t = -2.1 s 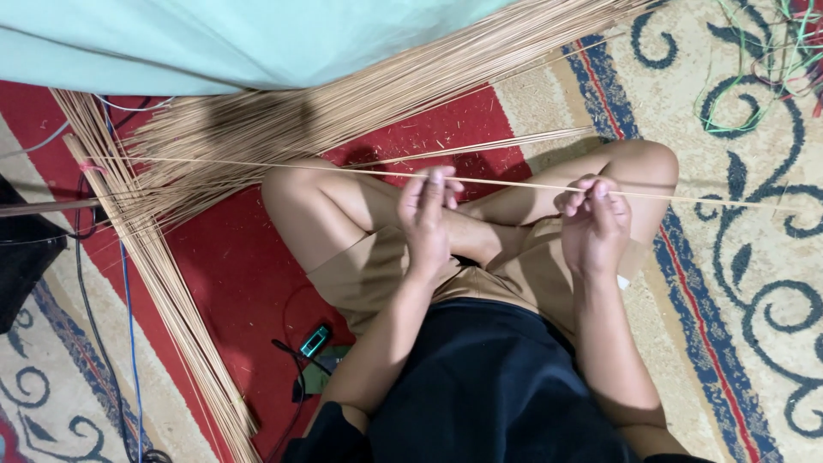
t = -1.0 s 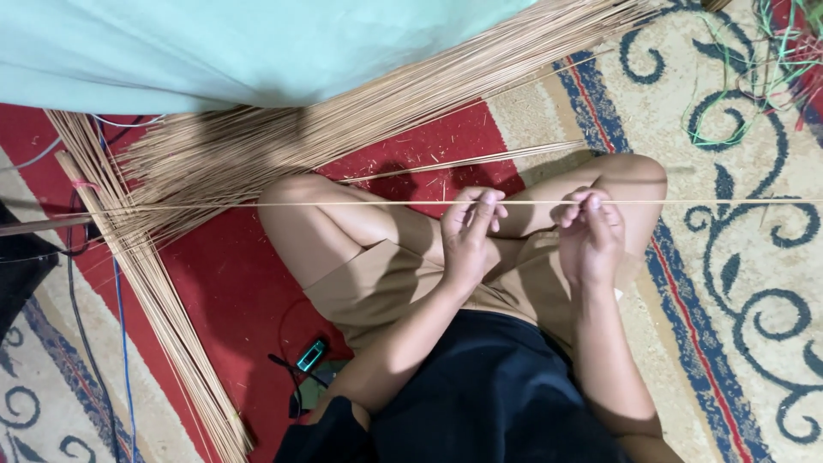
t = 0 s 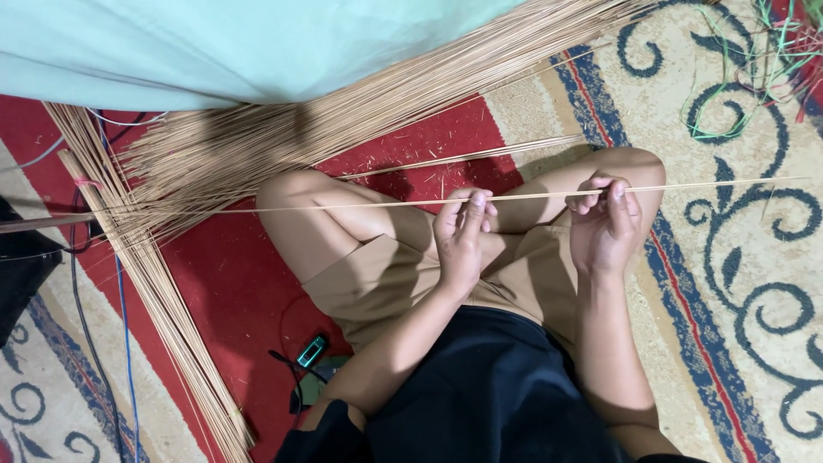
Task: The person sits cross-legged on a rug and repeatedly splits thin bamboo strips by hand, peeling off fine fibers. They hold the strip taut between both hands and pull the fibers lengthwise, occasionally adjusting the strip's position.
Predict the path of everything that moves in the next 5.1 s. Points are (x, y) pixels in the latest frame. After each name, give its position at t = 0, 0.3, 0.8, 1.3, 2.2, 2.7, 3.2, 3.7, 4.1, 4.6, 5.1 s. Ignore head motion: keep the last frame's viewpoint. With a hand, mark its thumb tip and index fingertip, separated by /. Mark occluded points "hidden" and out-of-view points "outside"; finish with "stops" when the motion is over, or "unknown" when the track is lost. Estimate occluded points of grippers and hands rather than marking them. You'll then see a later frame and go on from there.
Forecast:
thin bamboo strip: (453, 201) (448, 203) (454, 202) (442, 198) (427, 206) (396, 211) (380, 205) (378, 204) stops
left hand: (480, 195)/(490, 192) (484, 196)/(494, 193) (481, 195)/(490, 197) (463, 190)/(475, 191) (490, 195)/(499, 197) (477, 195)/(488, 197) (449, 195)/(461, 197) (456, 195)/(470, 197) (448, 192)/(462, 194) (476, 201)/(486, 203) (456, 199)/(469, 201)
right hand: (619, 187)/(596, 183) (560, 197)/(539, 194) (560, 196)/(545, 197) (646, 190)/(618, 185) (572, 197)/(555, 195) (640, 187)/(614, 180) (659, 187)/(639, 186) (560, 198)/(543, 199) (671, 193)/(654, 186) (549, 202)/(534, 201) (677, 189)/(660, 192)

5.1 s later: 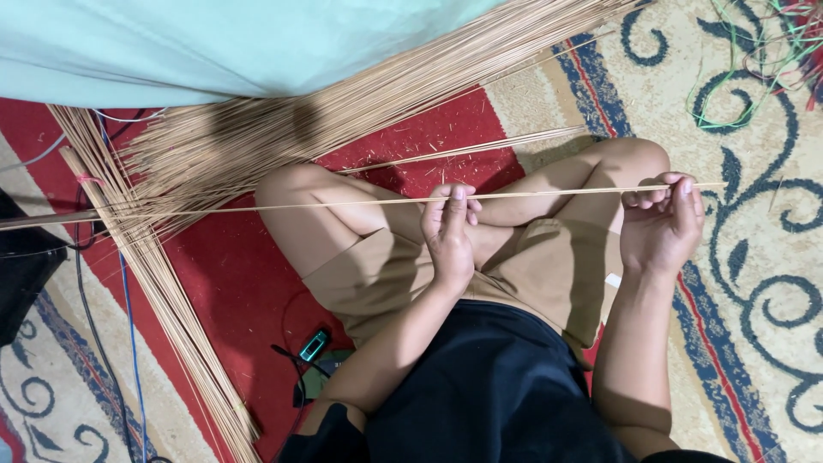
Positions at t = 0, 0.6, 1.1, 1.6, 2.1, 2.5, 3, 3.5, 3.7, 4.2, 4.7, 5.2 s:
left hand: (458, 191)/(471, 193) (453, 191)/(465, 193) (451, 191)/(463, 193) (445, 189)/(462, 189) (451, 190)/(470, 192) (455, 192)/(473, 193) (467, 190)/(483, 196) (473, 192)/(488, 198) (471, 193)/(486, 199) (471, 196)/(488, 199) (457, 193)/(474, 195) (468, 198)/(485, 200)
right hand: (685, 179)/(668, 182) (593, 189)/(580, 191) (678, 183)/(659, 182) (612, 190)/(583, 184) (595, 192)/(577, 186) (552, 203)/(550, 189) (551, 196)/(549, 196) (552, 198)/(550, 199) (556, 202)/(550, 199) (564, 202)/(555, 196) (691, 182)/(672, 186) (586, 190)/(573, 192)

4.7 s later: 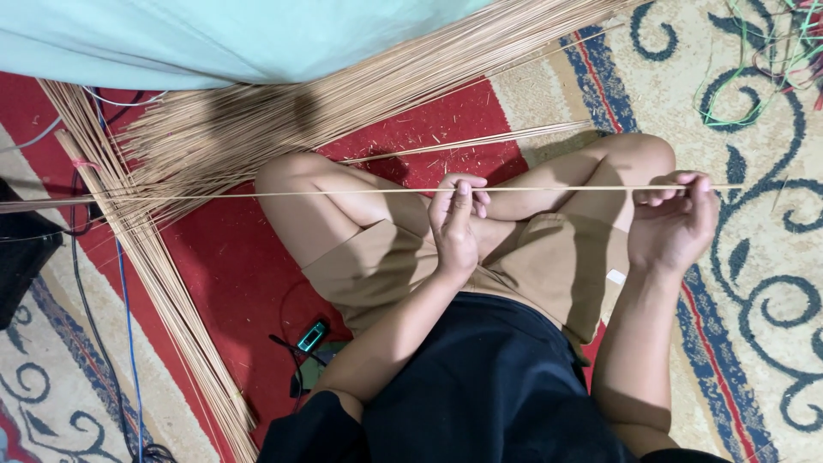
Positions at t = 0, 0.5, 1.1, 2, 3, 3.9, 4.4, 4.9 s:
thin bamboo strip: (383, 192) (385, 197) (386, 198) (373, 210) (448, 192) (482, 186) (489, 191) (463, 162)
left hand: (465, 185)/(482, 187) (476, 190)/(494, 192) (470, 189)/(488, 191) (476, 195)/(495, 192) (469, 185)/(485, 192) (516, 192)/(514, 167) (507, 190)/(515, 191) (387, 153)/(397, 157)
right hand: (704, 178)/(684, 183) (596, 184)/(582, 187) (672, 177)/(672, 177) (564, 184)/(549, 185) (696, 180)/(671, 179) (631, 181)/(608, 181) (594, 180)/(574, 179) (683, 174)/(658, 175)

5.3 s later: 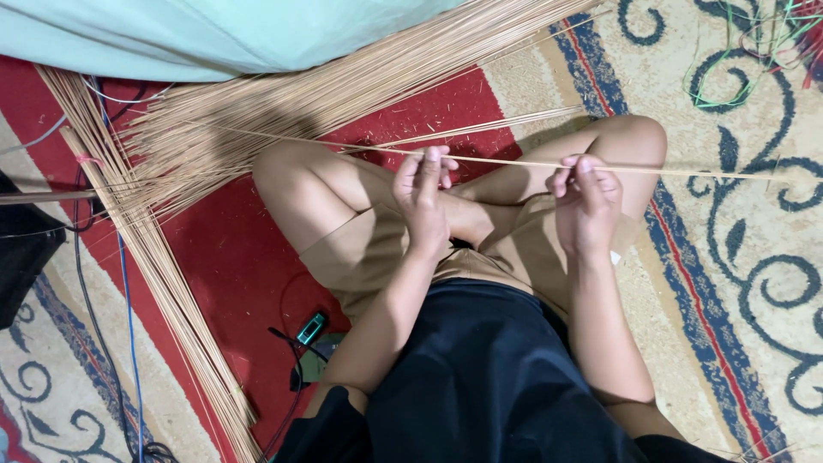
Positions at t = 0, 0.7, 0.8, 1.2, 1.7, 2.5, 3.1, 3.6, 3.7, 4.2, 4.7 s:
thin bamboo strip: (476, 159) (475, 169) (440, 178) (401, 174) (350, 186) (397, 184) (444, 178) (358, 188) (355, 189) (291, 201) (310, 199)
left hand: (434, 151)/(445, 153) (423, 160)/(436, 160) (467, 171)/(478, 172) (421, 161)/(438, 165) (441, 167)/(461, 170) (442, 170)/(461, 172) (438, 170)/(453, 169) (453, 174)/(467, 174) (451, 175)/(465, 173) (487, 183)/(492, 181) (497, 184)/(503, 179)
right hand: (586, 162)/(570, 164) (646, 163)/(624, 161) (606, 167)/(588, 166) (633, 165)/(610, 162) (638, 166)/(605, 167) (644, 173)/(616, 168) (639, 169)/(623, 163) (606, 177)/(586, 168) (639, 176)/(621, 169) (582, 182)/(562, 177) (635, 182)/(619, 170)

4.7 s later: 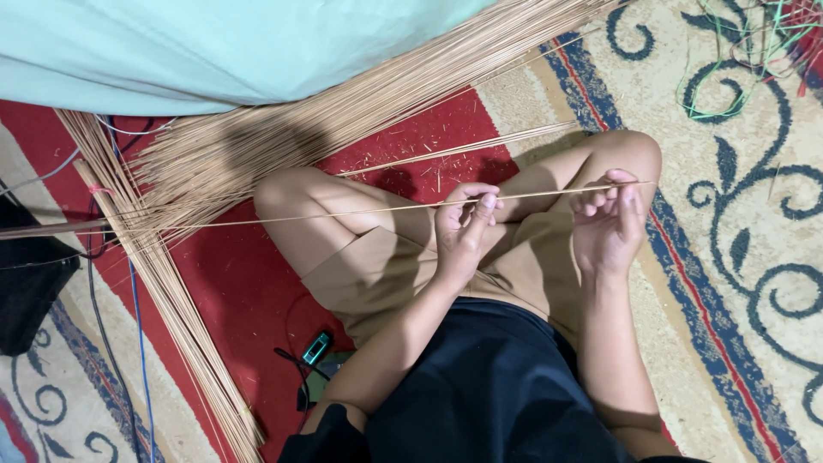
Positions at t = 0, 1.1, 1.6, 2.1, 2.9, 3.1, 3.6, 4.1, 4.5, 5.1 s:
thin bamboo strip: (309, 216) (385, 221) (460, 198) (410, 199) (355, 212) (322, 219) (346, 214) (365, 213) (394, 207) (387, 213)
left hand: (491, 195)/(497, 189) (510, 201)/(513, 197) (467, 192)/(482, 193) (462, 190)/(474, 189) (461, 194)/(474, 192) (488, 196)/(498, 197) (475, 195)/(485, 195) (482, 196)/(492, 200) stops
right hand: (630, 188)/(614, 176) (594, 190)/(581, 190) (682, 180)/(668, 188) (604, 194)/(588, 190) (652, 183)/(631, 179) (588, 195)/(574, 193) (633, 189)/(614, 186) (613, 195)/(594, 195) (641, 195)/(622, 194) (566, 203)/(564, 193)

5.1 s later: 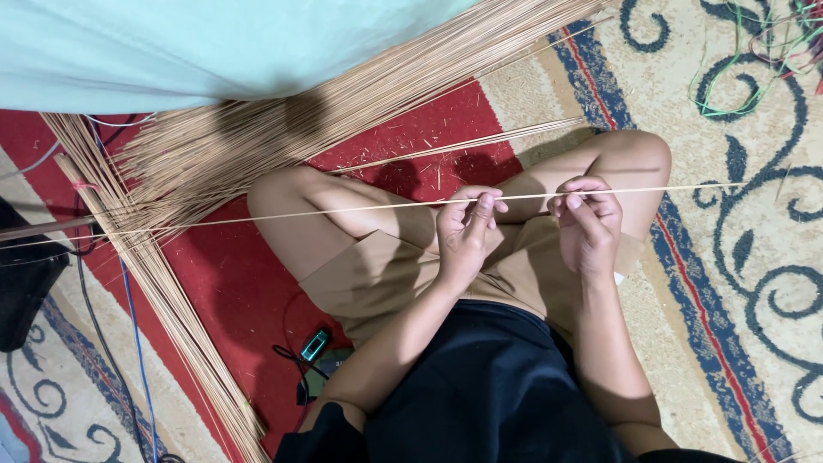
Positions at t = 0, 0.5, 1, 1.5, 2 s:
thin bamboo strip: (383, 207) (384, 210) (461, 183) (463, 189) (463, 192)
left hand: (487, 194)/(500, 194) (495, 193)/(506, 195) (456, 180)/(467, 179) (458, 183)/(471, 181) (470, 186)/(482, 183)
right hand: (573, 198)/(570, 187) (574, 188)/(575, 186) (693, 177)/(683, 187) (603, 181)/(588, 178) (611, 177)/(592, 172)

